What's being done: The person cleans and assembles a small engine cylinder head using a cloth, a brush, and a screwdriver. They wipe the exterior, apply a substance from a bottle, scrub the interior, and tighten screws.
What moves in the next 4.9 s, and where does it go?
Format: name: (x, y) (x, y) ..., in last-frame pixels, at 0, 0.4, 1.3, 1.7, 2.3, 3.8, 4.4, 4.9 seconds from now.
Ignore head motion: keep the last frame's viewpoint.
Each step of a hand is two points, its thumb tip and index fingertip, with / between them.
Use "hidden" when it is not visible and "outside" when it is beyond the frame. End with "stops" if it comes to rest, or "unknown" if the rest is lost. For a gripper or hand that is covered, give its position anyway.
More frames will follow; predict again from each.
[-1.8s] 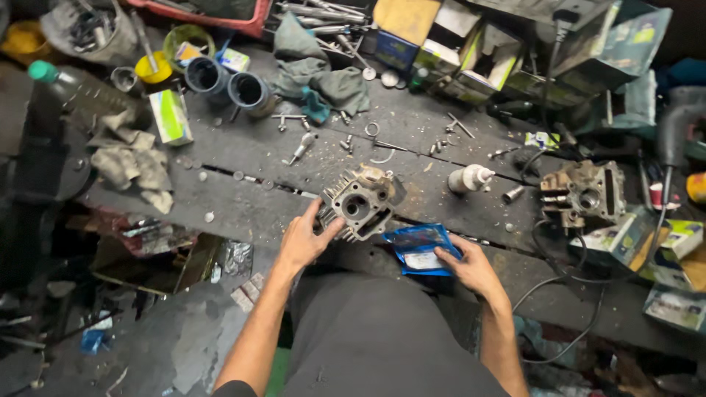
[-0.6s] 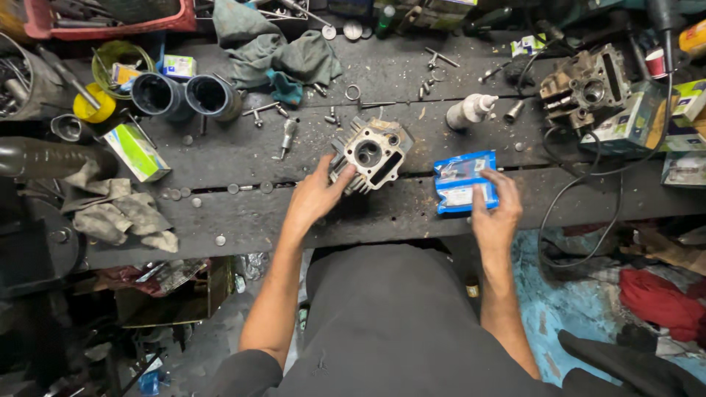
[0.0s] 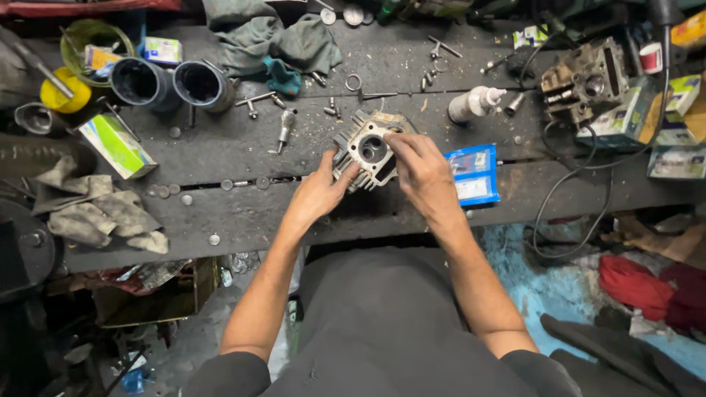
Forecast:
finned engine cylinder head with intake pipe: (371, 151) (367, 157) (378, 158) (350, 179) (333, 172) (335, 162) stops
large steel engine valve: (353, 14) (353, 14) (353, 14) (371, 10) (404, 2) (462, 163) (387, 188) (379, 184)
left hand: (355, 168)/(333, 151) (356, 168)/(332, 155) (335, 175)/(311, 168) (328, 142)/(326, 136) (289, 146)/(300, 141) (320, 140)/(306, 138) (320, 140)/(309, 138) (323, 142)/(313, 141)
right hand: (398, 158)/(387, 137) (391, 161)/(385, 144) (430, 89)/(427, 75) (353, 23)/(354, 12) (395, 7)/outside (434, 186)/(432, 190) (389, 197)/(393, 195) (386, 195)/(393, 194)

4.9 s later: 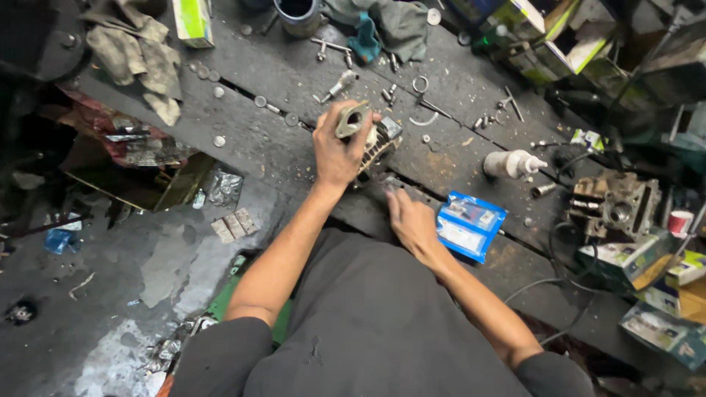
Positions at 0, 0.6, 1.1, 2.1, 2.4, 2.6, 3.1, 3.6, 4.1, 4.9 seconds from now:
finned engine cylinder head with intake pipe: (375, 141) (371, 139) (366, 143) (374, 177) (374, 177) (374, 177) (367, 153) (407, 183) (411, 187) (423, 195)
large steel engine valve: (392, 187) (457, 184) (416, 180) (475, 189) (469, 191) (469, 188) (475, 193) (459, 183) (459, 183) (471, 184)
left hand: (371, 113)/(362, 108) (364, 113)/(354, 105) (360, 114)/(352, 107) (318, 223)/(328, 188) (335, 150)/(337, 140) (387, 139)/(393, 119) (381, 118)/(377, 107) (408, 175)/(402, 129) (414, 180)/(413, 128) (462, 179)/(452, 149)
right hand: (393, 200)/(399, 204) (437, 196)/(431, 199) (415, 186)/(414, 195) (469, 192)/(459, 192) (462, 196)/(453, 195) (462, 196)/(454, 195) (466, 198)/(459, 197) (451, 193)/(445, 191) (451, 191)/(445, 191) (463, 191)/(458, 190)

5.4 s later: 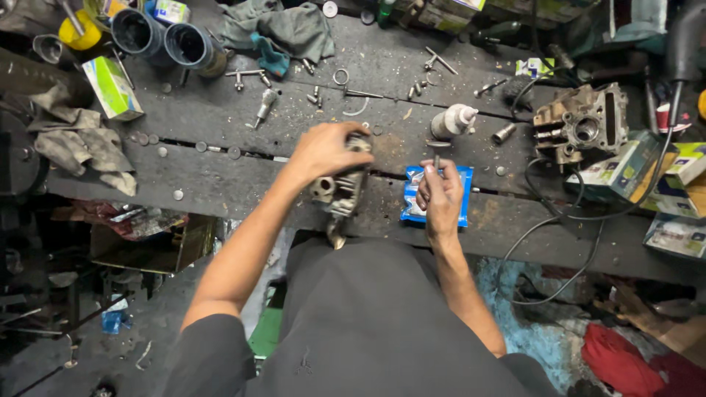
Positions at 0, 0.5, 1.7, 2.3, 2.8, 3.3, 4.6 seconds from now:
finned engine cylinder head with intake pipe: (344, 180) (337, 168) (340, 186) (340, 187) (338, 181) (338, 185) (301, 170)
large steel engine valve: (438, 156) (417, 161) (541, 287) (420, 208) (494, 227) (417, 212) (393, 177)
left hand: (370, 161)/(366, 134) (351, 175)/(343, 131) (353, 198)/(364, 153) (354, 199)/(365, 151) (352, 197)/(362, 150) (351, 198)/(360, 150) (286, 157)/(287, 123)
right hand: (429, 169)/(425, 167) (409, 180)/(407, 176) (452, 248)/(459, 254) (428, 224)/(425, 223) (458, 243)/(450, 247) (413, 218)/(414, 220) (397, 189)/(392, 197)

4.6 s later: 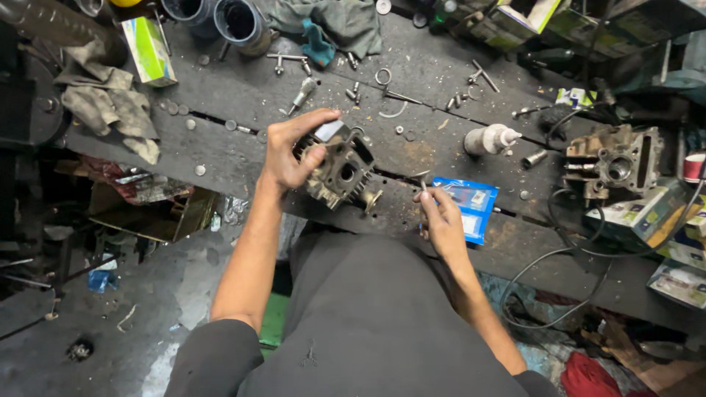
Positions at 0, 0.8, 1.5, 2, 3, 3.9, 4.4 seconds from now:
finned engine cylinder head with intake pipe: (340, 165) (360, 176) (361, 185) (340, 161) (362, 148) (340, 152) (344, 151)
large steel engine valve: (422, 183) (501, 224) (419, 202) (428, 170) (449, 90) (432, 106) (432, 106)
left hand: (326, 149)/(332, 115) (361, 180)/(373, 138) (361, 178)/(370, 140) (327, 140)/(341, 107) (333, 174)/(309, 150) (316, 188)/(291, 126) (310, 29)/outside
right hand: (422, 195)/(415, 202) (450, 219)/(452, 222) (421, 207)/(424, 206) (431, 184)/(419, 189) (439, 111)/(456, 92) (424, 156)/(419, 141) (429, 163)/(419, 151)

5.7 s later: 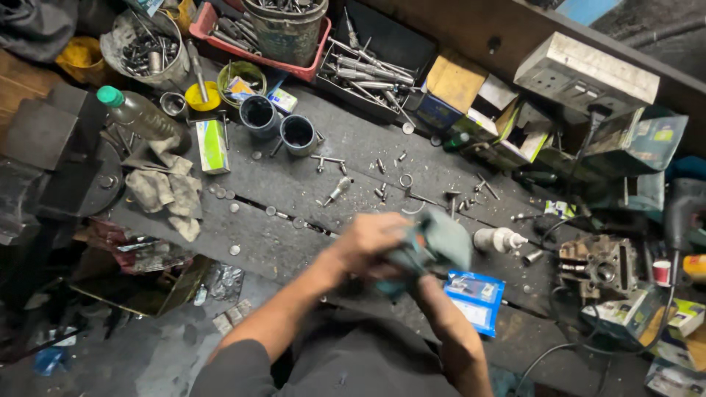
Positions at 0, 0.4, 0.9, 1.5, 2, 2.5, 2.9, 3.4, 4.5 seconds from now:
finned engine cylinder head with intake pipe: (384, 242) (384, 242) (384, 242) (384, 242) (384, 242) (388, 240) (399, 254) (399, 252) (416, 256)
grey-green and teal rag bundle: (425, 251) (259, 188) (267, 189) (258, 187) stops
long thin metal rod: hidden hidden hidden (506, 168) (586, 288) (533, 297) (497, 292) (478, 284) (482, 282)
left hand: (410, 263)/(415, 240) (293, 184)/(286, 160) (296, 178)/(293, 168) (290, 171)/(285, 159) (385, 289)/(349, 223) (354, 251)/(379, 259) (358, 259)/(403, 284) (362, 261)/(403, 279) (381, 261)/(416, 280)
right hand: (407, 271)/(409, 249) (387, 133)/(387, 129) (388, 106)/(377, 93) (487, 194)/(487, 176) (558, 277)/(556, 272) (507, 289)/(503, 284) (463, 276)/(467, 276) (447, 271)/(454, 270) (474, 274)/(484, 271)

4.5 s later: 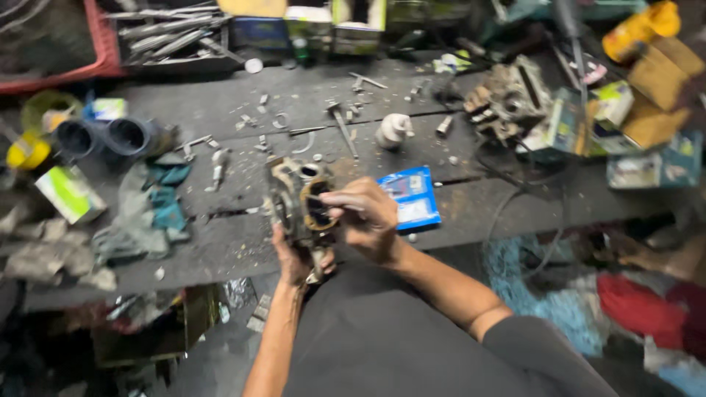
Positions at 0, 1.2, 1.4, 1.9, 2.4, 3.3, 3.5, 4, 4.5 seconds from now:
finned engine cylinder head with intake pipe: (300, 201) (282, 224) (277, 230) (216, 251) (186, 247) (218, 226) (227, 216) (254, 200) (250, 201)
long thin metal rod: (336, 203) (303, 228) (300, 236) (244, 229) (247, 221) (252, 208) (260, 196) (299, 187) (298, 191)
thick steel bar tool: hidden hidden hidden hidden hidden (286, 180) (281, 169) (420, 223) (412, 223)
left hand: (271, 224)/(323, 219) (256, 251)/(312, 247) (255, 257)/(312, 259) (199, 290)/(254, 269) (172, 289)/(228, 270) (191, 266)/(258, 251) (201, 256)/(264, 241) (226, 240)/(282, 235) (218, 242)/(277, 231)
right hand: (331, 197)/(328, 192) (291, 225)/(289, 226) (287, 240)/(283, 240) (211, 201)/(156, 165) (162, 21)/(152, 13) (275, 181)/(273, 174) (271, 176)/(268, 168) (344, 211)/(343, 201) (346, 215)/(346, 203)

